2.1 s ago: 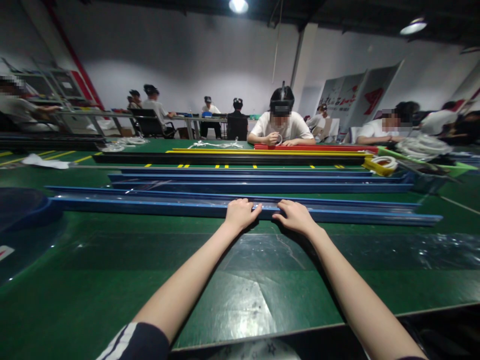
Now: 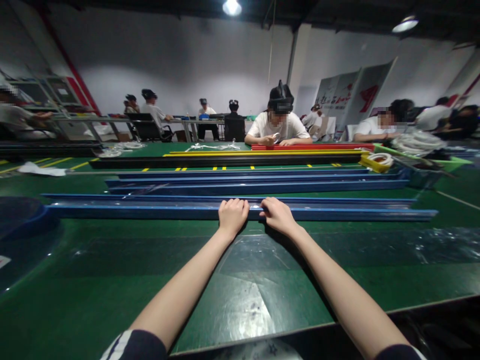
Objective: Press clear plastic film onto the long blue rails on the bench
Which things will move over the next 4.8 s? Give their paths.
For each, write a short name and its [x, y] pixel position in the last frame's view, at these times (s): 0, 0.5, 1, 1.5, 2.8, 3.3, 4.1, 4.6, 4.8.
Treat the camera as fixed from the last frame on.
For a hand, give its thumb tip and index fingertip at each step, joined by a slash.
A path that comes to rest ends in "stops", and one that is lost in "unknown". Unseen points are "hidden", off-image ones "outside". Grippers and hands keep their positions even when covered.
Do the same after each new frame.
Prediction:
long blue rail lined with clear film: [246, 209] [258, 209] stops
left hand: [247, 202]/[244, 209] [246, 202]/[243, 209] [252, 205]/[248, 210] [254, 206]/[252, 211] [255, 205]/[248, 212] [255, 205]/[248, 211] [255, 204]/[248, 211] [256, 207]/[252, 211] [260, 212]/[261, 209]
right hand: [263, 213]/[261, 211] [286, 211]/[284, 210] [273, 214]/[276, 211] stops

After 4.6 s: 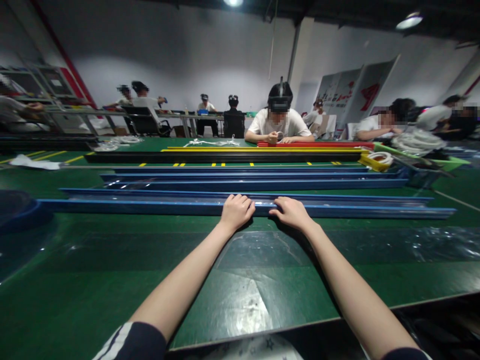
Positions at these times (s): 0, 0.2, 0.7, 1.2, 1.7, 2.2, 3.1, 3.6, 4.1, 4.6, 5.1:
long blue rail lined with clear film: [256, 206] [255, 206] [256, 206] [256, 207] [255, 206] [255, 206] [256, 206] [256, 206] [256, 206] [264, 206] [269, 207]
left hand: [254, 203]/[251, 207] [259, 209]/[259, 206] [264, 210]/[260, 206] [264, 210]/[260, 205] [263, 211]/[258, 205] [262, 210]/[257, 205] [260, 207]/[251, 207] [259, 206]/[250, 208] [259, 206]/[250, 208] stops
right hand: [271, 211]/[275, 209] [270, 210]/[274, 209] [270, 210]/[274, 209] [271, 210]/[274, 209] [270, 211]/[276, 206] [269, 211]/[276, 206] [266, 210]/[267, 208] [266, 210]/[269, 208] [267, 209]/[269, 208] [284, 209]/[286, 209] [267, 211]/[270, 208]

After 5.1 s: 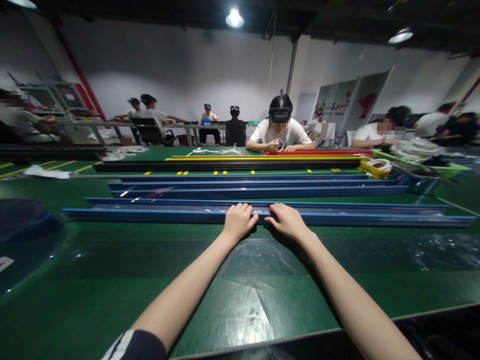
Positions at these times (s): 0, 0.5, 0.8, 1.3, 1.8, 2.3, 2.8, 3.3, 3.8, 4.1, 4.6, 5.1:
right hand: [267, 218]/[271, 215] [267, 216]/[268, 215] [279, 218]/[282, 218] [280, 219]/[282, 218] [280, 218]/[282, 218] [280, 218]/[281, 217] [279, 218]/[281, 217] [280, 218]/[281, 218] [280, 218]/[281, 218] [280, 218]/[281, 218] [280, 218]/[281, 217] [279, 219]/[276, 217]

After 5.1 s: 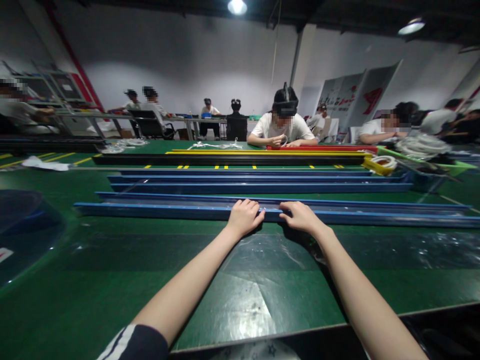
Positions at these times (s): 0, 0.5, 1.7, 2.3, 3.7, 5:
long blue rail lined with clear film: [278, 211] [278, 212] [278, 212] [279, 212] [285, 213] [288, 214]
left hand: [264, 212]/[258, 212] [264, 212]/[258, 213] [266, 214]/[263, 211] [266, 214]/[261, 212] [250, 214]/[242, 212] [248, 221]/[247, 213]
right hand: [281, 215]/[278, 212] [270, 214]/[268, 212] [271, 214]/[275, 213] [271, 213]/[276, 212] [257, 215]/[259, 212] [271, 217]/[272, 218]

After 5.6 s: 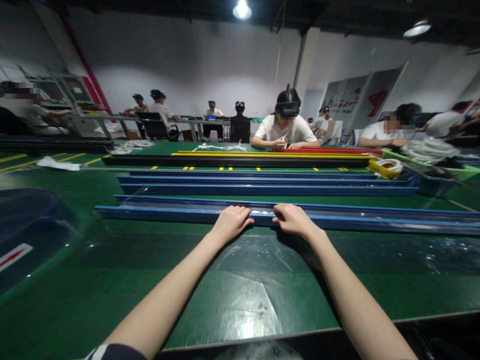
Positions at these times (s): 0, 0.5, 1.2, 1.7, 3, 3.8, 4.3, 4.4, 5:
right hand: [275, 219]/[277, 219] [275, 219]/[276, 219] [275, 219]/[276, 219] [275, 219]/[276, 219] [275, 219]/[276, 219] [274, 219]/[274, 219] [275, 220]/[272, 219] [272, 220]/[266, 217] [265, 219]/[261, 217]

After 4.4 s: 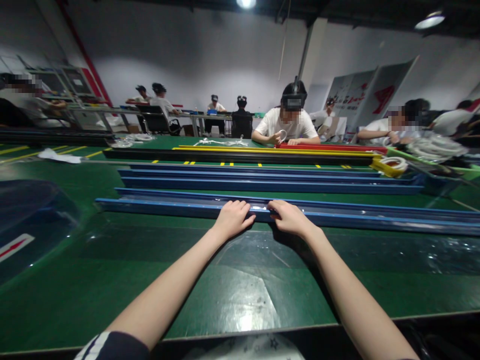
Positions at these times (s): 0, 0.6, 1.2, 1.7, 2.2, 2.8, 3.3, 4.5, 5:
long blue rail lined with clear film: [293, 213] [297, 213] [306, 212] [307, 213] [307, 212] [306, 213] [311, 214] stops
left hand: [254, 216]/[247, 213] [250, 216]/[244, 212] [242, 215]/[233, 212] [242, 214]/[233, 212] [242, 215]/[233, 212] [242, 214]/[235, 212] [242, 215]/[237, 212] [243, 217]/[242, 209] [243, 216]/[241, 210]
right hand: [273, 216]/[267, 213] [266, 215]/[261, 213] [285, 215]/[280, 214] [279, 215]/[280, 213] [268, 217]/[268, 213] [270, 216]/[270, 214] [278, 217]/[280, 215] stops

